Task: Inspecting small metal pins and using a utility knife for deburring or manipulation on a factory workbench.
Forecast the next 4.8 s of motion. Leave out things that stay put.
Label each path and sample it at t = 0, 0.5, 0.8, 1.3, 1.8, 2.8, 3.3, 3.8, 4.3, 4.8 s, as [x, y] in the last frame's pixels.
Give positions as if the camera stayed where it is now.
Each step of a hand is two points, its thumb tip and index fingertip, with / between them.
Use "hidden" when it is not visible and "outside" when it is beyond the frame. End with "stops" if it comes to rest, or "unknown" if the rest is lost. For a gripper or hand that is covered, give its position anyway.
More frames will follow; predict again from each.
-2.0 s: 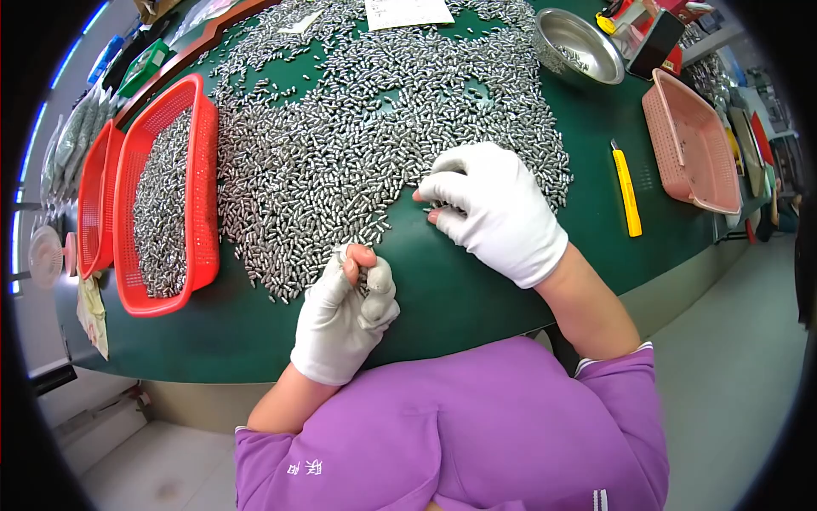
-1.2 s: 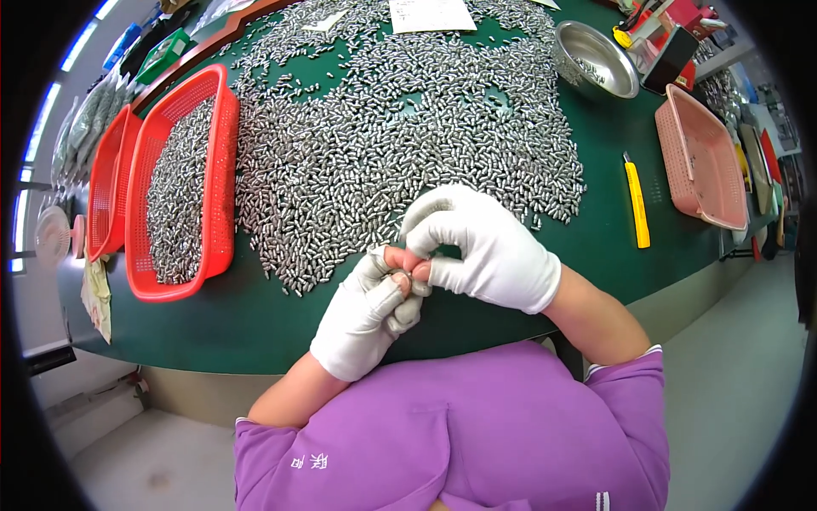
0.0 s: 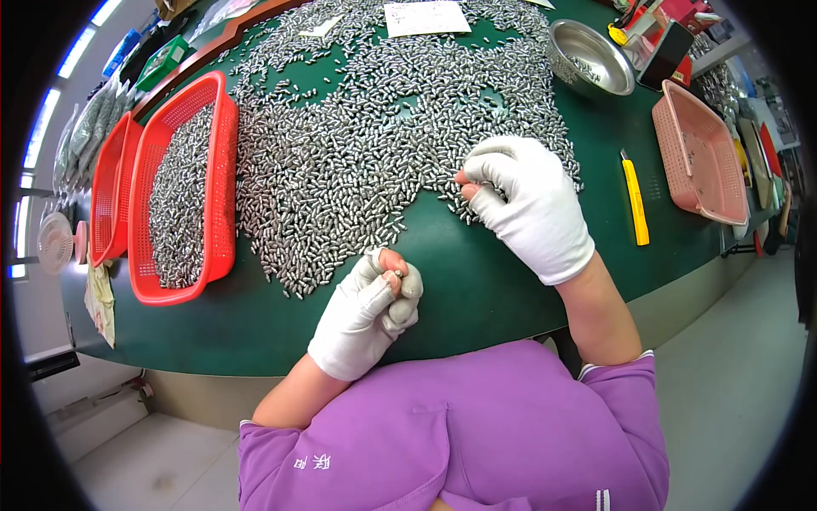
handful of small metal pins: [394, 284] [394, 279] [392, 283] [402, 286] [397, 280] [401, 279] [399, 279] [390, 283] [364, 275] [398, 282]
left hand: [394, 273]/[397, 271] [383, 273]/[395, 260] [380, 271]/[397, 259] [399, 277]/[402, 273] [394, 271]/[396, 274] [396, 271]/[401, 273] [395, 271]/[398, 274] [380, 268]/[390, 262] [343, 254]/[359, 256] [389, 276]/[397, 263]
right hand: [469, 189]/[473, 178] [463, 209]/[468, 202] [446, 219]/[453, 212] [420, 274]/[418, 257] [460, 188]/[462, 178] [421, 260]/[417, 245] [430, 229]/[422, 217] [424, 244]/[421, 233] [418, 250]/[419, 237] [413, 274]/[410, 257]

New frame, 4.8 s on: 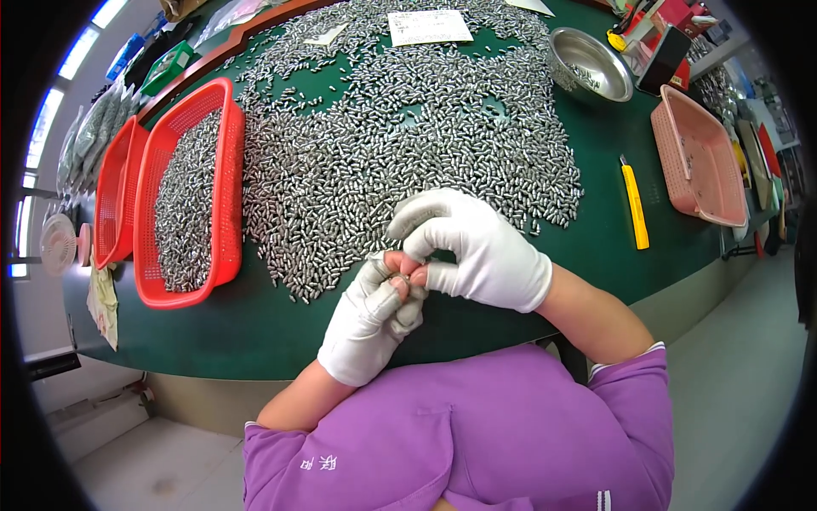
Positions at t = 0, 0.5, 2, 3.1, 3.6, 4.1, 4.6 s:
left hand: [393, 281]/[401, 268] [396, 280]/[399, 278] [396, 285]/[410, 269] [409, 289]/[411, 285] [402, 286]/[414, 273] [409, 288]/[412, 280] [403, 288]/[412, 272]
right hand: [417, 279]/[414, 262] [428, 262]/[425, 246] [446, 249]/[453, 237] [472, 208]/[471, 202] [446, 244]/[448, 234] [444, 244]/[441, 230] [475, 211]/[477, 199]

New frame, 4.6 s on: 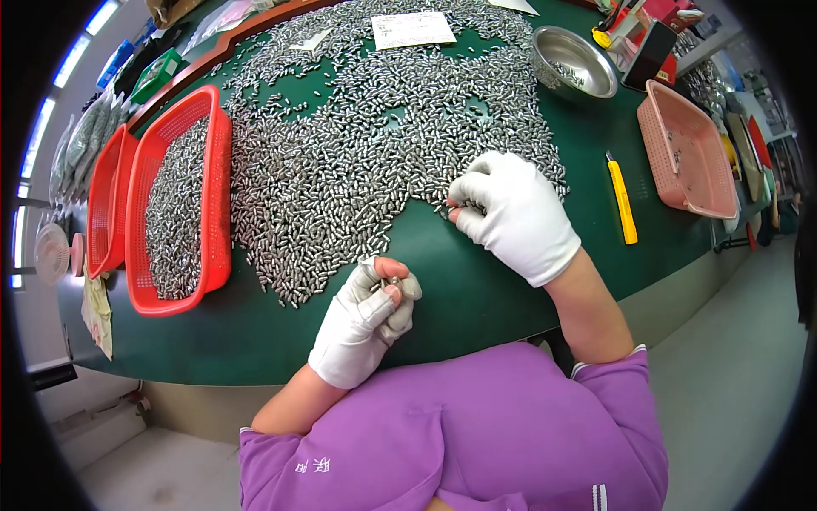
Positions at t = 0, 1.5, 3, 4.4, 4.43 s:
left hand: [390, 289]/[399, 273] [388, 289]/[399, 284] [386, 278]/[398, 291] [184, 174]/[178, 175] [196, 180]/[189, 181]
right hand: [460, 210]/[462, 199] [425, 255]/[422, 240] [421, 248]/[429, 239] [448, 167]/[449, 156] [457, 156]/[459, 144]

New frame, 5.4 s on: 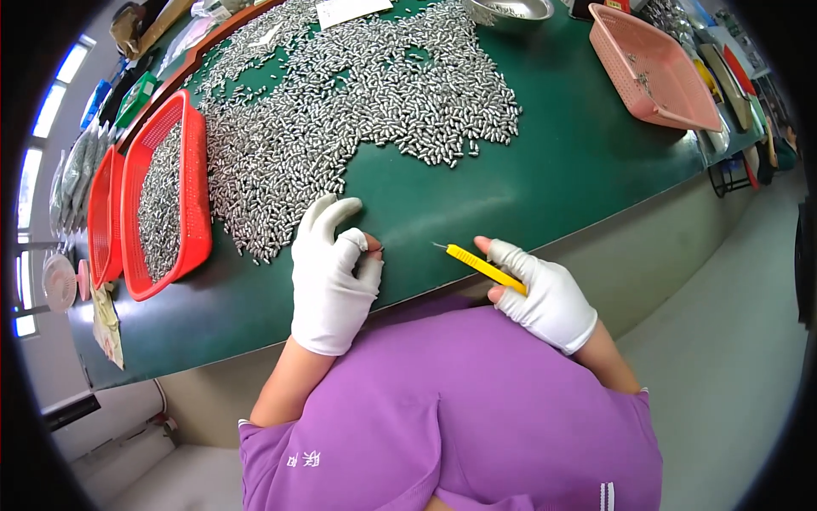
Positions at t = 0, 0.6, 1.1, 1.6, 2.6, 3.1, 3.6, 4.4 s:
yellow utility knife: [486, 268] [442, 264] [439, 263] [441, 254] [556, 120] stops
left hand: [365, 255]/[365, 246] [387, 258]/[382, 255] [385, 259]/[383, 256] [386, 260]/[382, 256] [284, 161]/[289, 151] [310, 168]/[331, 169] [323, 169]/[328, 173] [323, 169]/[333, 168]
right hand: [494, 285]/[488, 235] [473, 291]/[440, 255] [474, 290]/[439, 254] [476, 278]/[441, 239] [350, 192]/[350, 185] [344, 163]/[343, 154] [346, 162]/[345, 152] [335, 170]/[336, 160]

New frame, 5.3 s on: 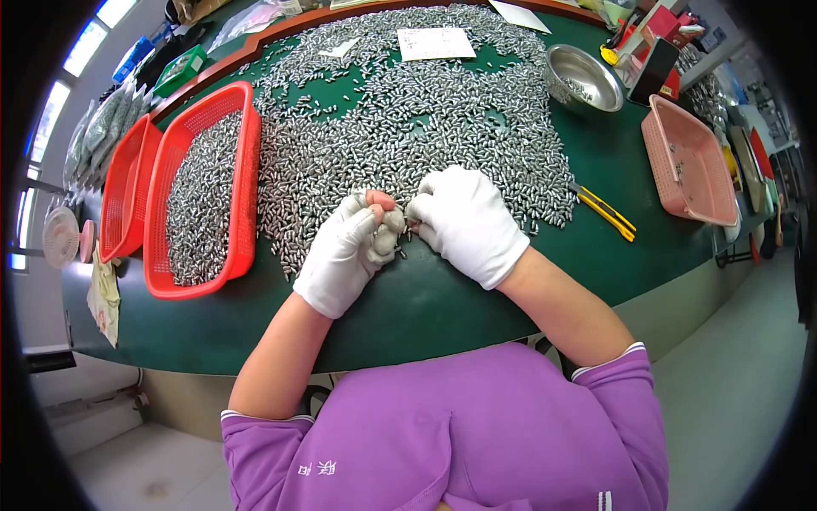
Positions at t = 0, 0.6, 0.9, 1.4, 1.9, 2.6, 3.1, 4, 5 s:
yellow utility knife: [606, 212] [606, 212] [606, 212] [606, 212] [606, 212] [606, 212] [606, 212] [606, 212] [516, 327]
small bunch of silver metal pins: [383, 217] [399, 222] [396, 220] [398, 221] [397, 225] [396, 225] [398, 225] [380, 242] [423, 300]
left hand: [376, 210]/[384, 204] [398, 217]/[399, 220] [395, 214]/[397, 218] [395, 213]/[402, 220] [394, 213]/[405, 223] [389, 212]/[397, 224] [392, 212]/[403, 226] [406, 243]/[401, 241] [432, 297]/[429, 292]
right hand: [421, 222]/[422, 214] [419, 207]/[418, 198] [424, 199]/[424, 191] [416, 219]/[419, 209] [410, 221]/[413, 212] [409, 225]/[412, 213] [410, 226]/[411, 215] [600, 184]/[611, 165] [523, 345]/[517, 306]

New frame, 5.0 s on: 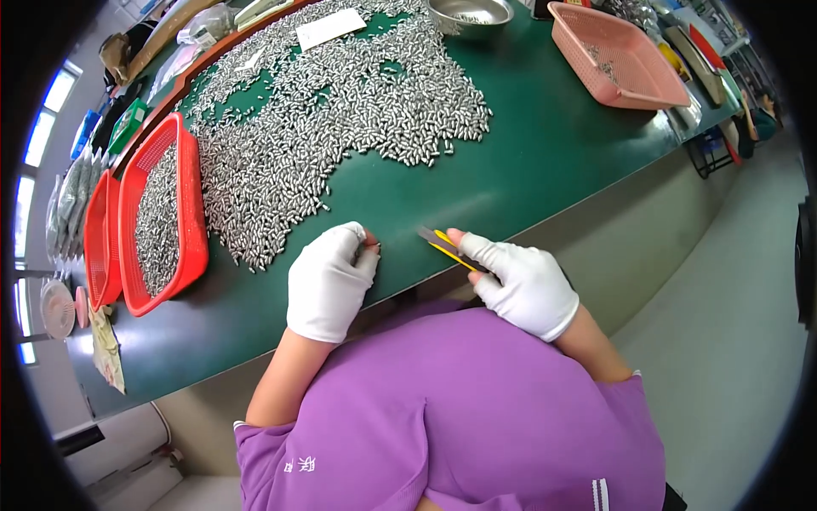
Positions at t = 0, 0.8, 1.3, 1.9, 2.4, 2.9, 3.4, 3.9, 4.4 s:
yellow utility knife: [454, 250] [409, 266] [407, 265] [408, 272] [520, 102] stops
left hand: [370, 249]/[366, 244] [369, 252]/[361, 252] [368, 254]/[360, 253] [375, 274]/[367, 272] [322, 236]/[320, 235] [305, 191]/[301, 181] [340, 235]/[341, 228] [319, 216]/[334, 214] [316, 216]/[328, 209]
right hand: [479, 275]/[455, 232] [443, 289]/[413, 260] [441, 289]/[409, 259] [448, 306]/[415, 273] [531, 126]/[520, 105] [377, 173]/[368, 150] [351, 177]/[350, 170] [357, 142]/[358, 134] [357, 173]/[350, 164]

